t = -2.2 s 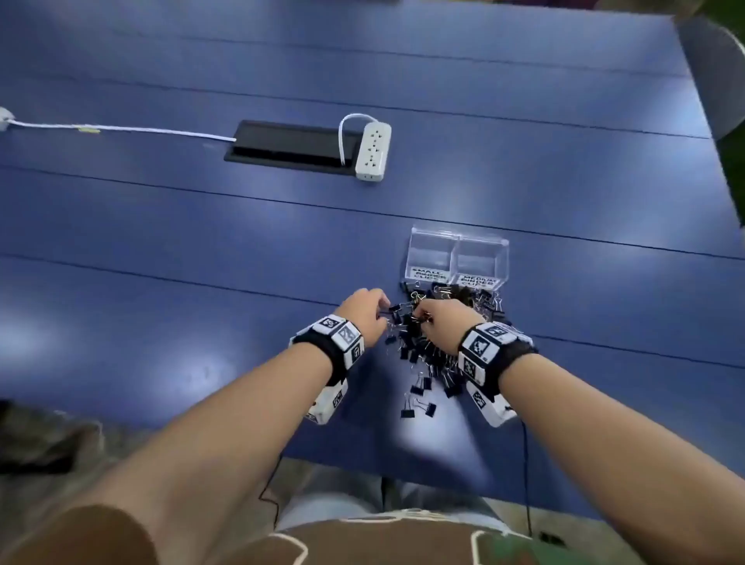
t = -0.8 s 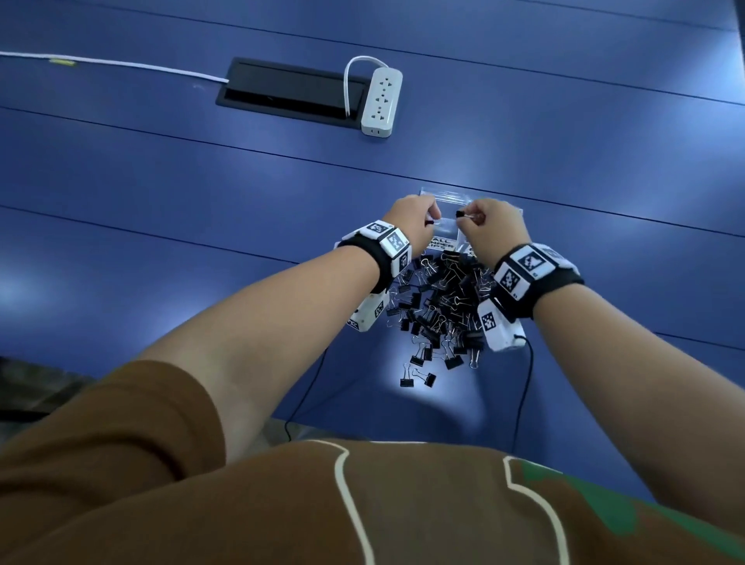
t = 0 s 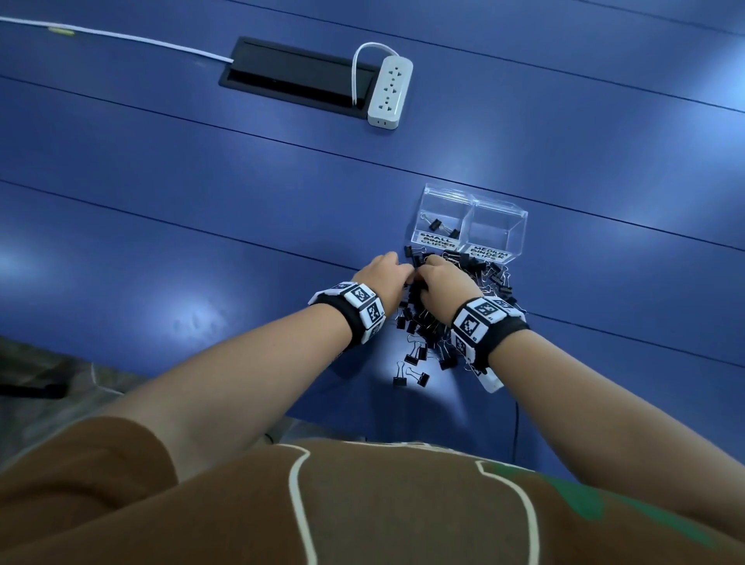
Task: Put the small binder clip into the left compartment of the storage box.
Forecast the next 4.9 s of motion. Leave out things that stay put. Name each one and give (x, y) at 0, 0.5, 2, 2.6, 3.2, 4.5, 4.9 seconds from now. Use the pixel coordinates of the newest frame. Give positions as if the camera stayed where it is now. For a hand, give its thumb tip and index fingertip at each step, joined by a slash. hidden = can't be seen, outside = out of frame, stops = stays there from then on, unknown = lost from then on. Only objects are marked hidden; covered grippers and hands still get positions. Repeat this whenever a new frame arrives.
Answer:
small black binder clip: hidden hidden hidden (429, 276) (453, 228) hidden hidden
small black binder clip: hidden hidden hidden hidden hidden (413, 306) (460, 201)
left hand: (398, 286)/(403, 281) (375, 273)/(383, 274) (376, 288)/(384, 280) (441, 215)/(449, 213) (402, 244)/(396, 235) (380, 307)/(383, 298) (380, 308)/(383, 305)
right hand: (429, 288)/(417, 283) (418, 273)/(409, 264) (422, 274)/(413, 264) (434, 282)/(419, 278) (465, 220)/(456, 215) (417, 310)/(412, 304) (460, 205)/(457, 199)

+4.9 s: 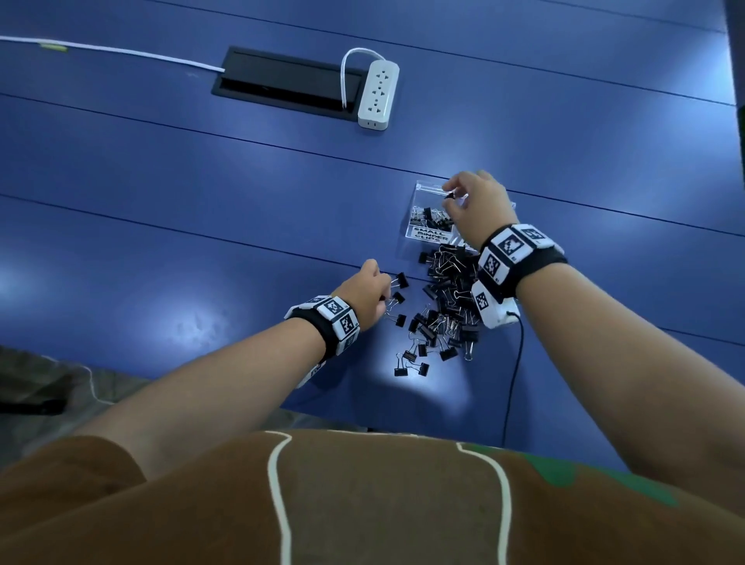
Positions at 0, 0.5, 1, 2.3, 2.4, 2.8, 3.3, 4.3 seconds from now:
small black binder clip: (385, 298) (411, 223) hidden hidden hidden hidden hidden hidden
small black binder clip: hidden hidden hidden (434, 280) (448, 252) (445, 203) hidden hidden
small black binder clip: hidden hidden hidden (402, 324) (402, 322) (403, 316) (439, 210) hidden
left hand: (379, 302)/(381, 299) (411, 227)/(412, 224) (426, 238)/(431, 231) (405, 331)/(405, 311) (403, 326)/(404, 311) (403, 318)/(402, 310) (434, 208)/(434, 206) (421, 267)/(422, 260)
right hand: (451, 198)/(448, 192) (427, 273)/(418, 267) (440, 270)/(435, 266) (437, 285)/(442, 283) (449, 262)/(453, 259) (450, 207)/(449, 196) (458, 279)/(443, 267) (478, 273)/(475, 267)

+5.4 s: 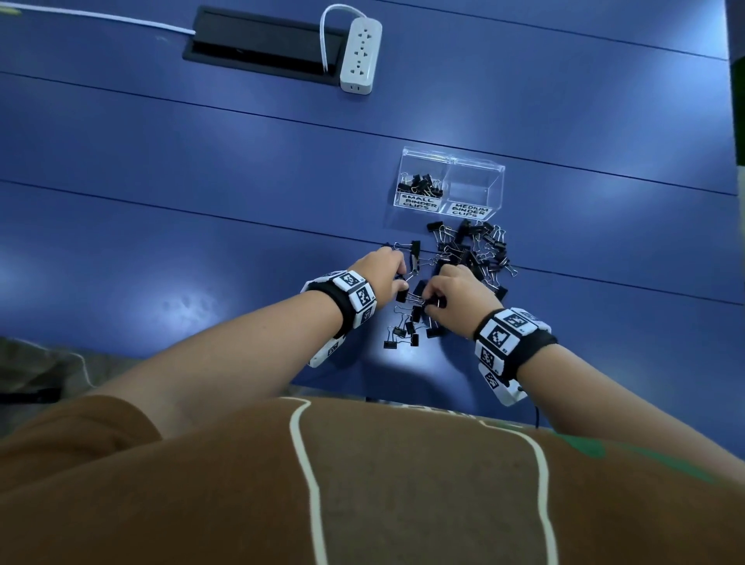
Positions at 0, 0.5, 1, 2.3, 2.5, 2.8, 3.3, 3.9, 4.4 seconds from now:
small black binder clip: (428, 301) (442, 245) (429, 177) hidden hidden hidden hidden hidden hidden
small black binder clip: hidden hidden hidden (409, 323) (407, 315) (443, 205) hidden hidden hidden
small black binder clip: hidden hidden hidden (394, 335) (390, 316) (385, 288) (412, 181) hidden hidden
left hand: (408, 280)/(402, 270) (394, 273)/(387, 273) (397, 229)/(395, 228) (402, 344)/(395, 325) (388, 322)/(395, 306) (381, 296)/(386, 286) (415, 176)/(415, 173) (417, 239)/(419, 235) (401, 317)/(401, 308)
right hand: (428, 304)/(428, 298) (448, 248)/(445, 251) (441, 177)/(434, 176) (419, 344)/(416, 339) (419, 324)/(418, 319) (445, 206)/(442, 211) (442, 239)/(433, 241) (421, 316)/(411, 309) (479, 272)/(475, 278)

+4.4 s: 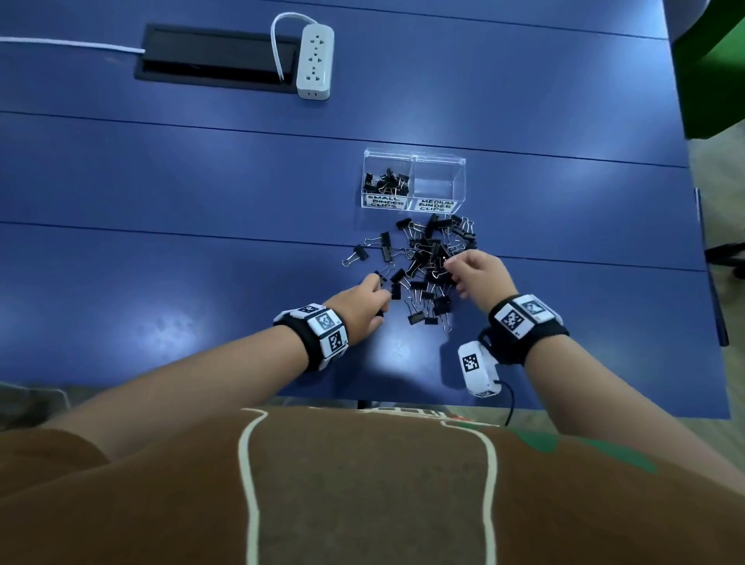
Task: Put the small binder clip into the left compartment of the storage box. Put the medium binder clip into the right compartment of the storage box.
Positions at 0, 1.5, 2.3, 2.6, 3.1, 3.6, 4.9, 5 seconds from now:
small black binder clip: hidden (381, 284) (390, 173) hidden hidden hidden hidden hidden
left hand: (379, 317)/(379, 308) (388, 291)/(383, 283) (381, 174)/(390, 168) (426, 229)/(430, 221) (412, 297)/(414, 289) (404, 275)/(399, 268) (410, 260)/(409, 245) (418, 266)/(416, 251)
right hand: (450, 265)/(447, 271) (426, 206)/(424, 206) (463, 265)/(457, 268) (449, 328)/(449, 321) (485, 285)/(474, 278) (426, 267)/(437, 262) (465, 232)/(451, 235) (472, 219)/(454, 221)

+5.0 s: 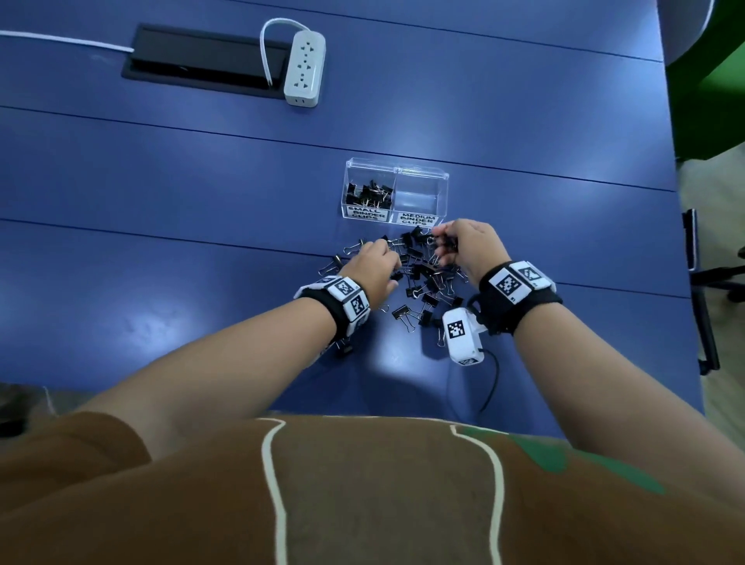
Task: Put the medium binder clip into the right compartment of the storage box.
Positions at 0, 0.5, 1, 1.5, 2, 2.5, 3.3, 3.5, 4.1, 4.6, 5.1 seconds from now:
small black binder clip: (443, 241) (386, 180) hidden hidden hidden hidden hidden hidden hidden hidden hidden
small black binder clip: hidden hidden hidden hidden hidden hidden hidden (451, 277) (457, 292) (458, 267) (475, 255)
left hand: (396, 280)/(396, 264) (381, 270)/(378, 275) (367, 184)/(372, 184) (367, 223)/(372, 220) (355, 272)/(358, 259) (369, 289)/(371, 283) (400, 309)/(402, 300) (401, 302)/(399, 298) (424, 273)/(434, 269) (423, 278)/(440, 265) (425, 287)/(440, 272)
right hand: (451, 235)/(433, 237) (384, 182)/(377, 176) (411, 226)/(406, 233) (417, 252)/(408, 245) (432, 272)/(423, 266) (441, 289)/(438, 280) (463, 294)/(458, 286) (453, 283)/(455, 271) (455, 298)/(456, 289) (458, 270)/(460, 266) (474, 259)/(481, 257)

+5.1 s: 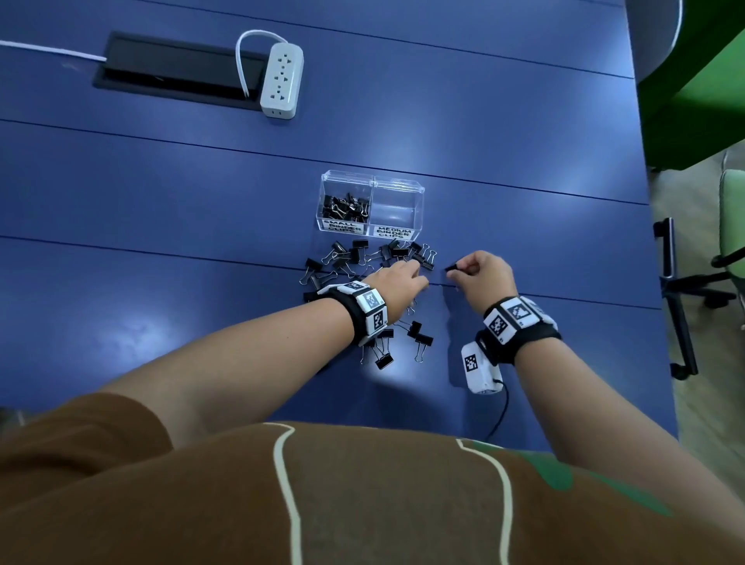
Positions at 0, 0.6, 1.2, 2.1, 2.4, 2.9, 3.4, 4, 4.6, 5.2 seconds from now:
small black binder clip: (452, 268) (352, 196) hidden hidden hidden hidden hidden hidden hidden hidden
small black binder clip: hidden hidden hidden (367, 278) (349, 212) hidden hidden hidden hidden hidden
small black binder clip: hidden hidden hidden (427, 269) (421, 268) (350, 195) hidden hidden hidden hidden
small black binder clip: hidden hidden hidden hidden hidden hidden hidden (413, 251) (420, 266) (434, 269)
black binder clip: hidden hidden hidden hidden hidden hidden hidden (358, 246) (360, 254) (363, 261)
left hand: (401, 300)/(417, 285) (373, 278)/(373, 281) (340, 208)/(351, 203) (366, 277)/(361, 276) (347, 212)/(342, 211) (345, 259)/(352, 248) (360, 280)/(364, 266) (373, 292)/(376, 288) (378, 271)/(383, 260) (351, 262)/(365, 261)
right hand: (450, 272)/(457, 271) (356, 204)/(355, 194) (385, 313)/(382, 303) (420, 272)/(427, 268) (421, 267)/(418, 271) (355, 191)/(353, 190) (426, 254)/(410, 256) (429, 265)/(420, 246) (426, 272)/(416, 260) (438, 268)/(426, 252)

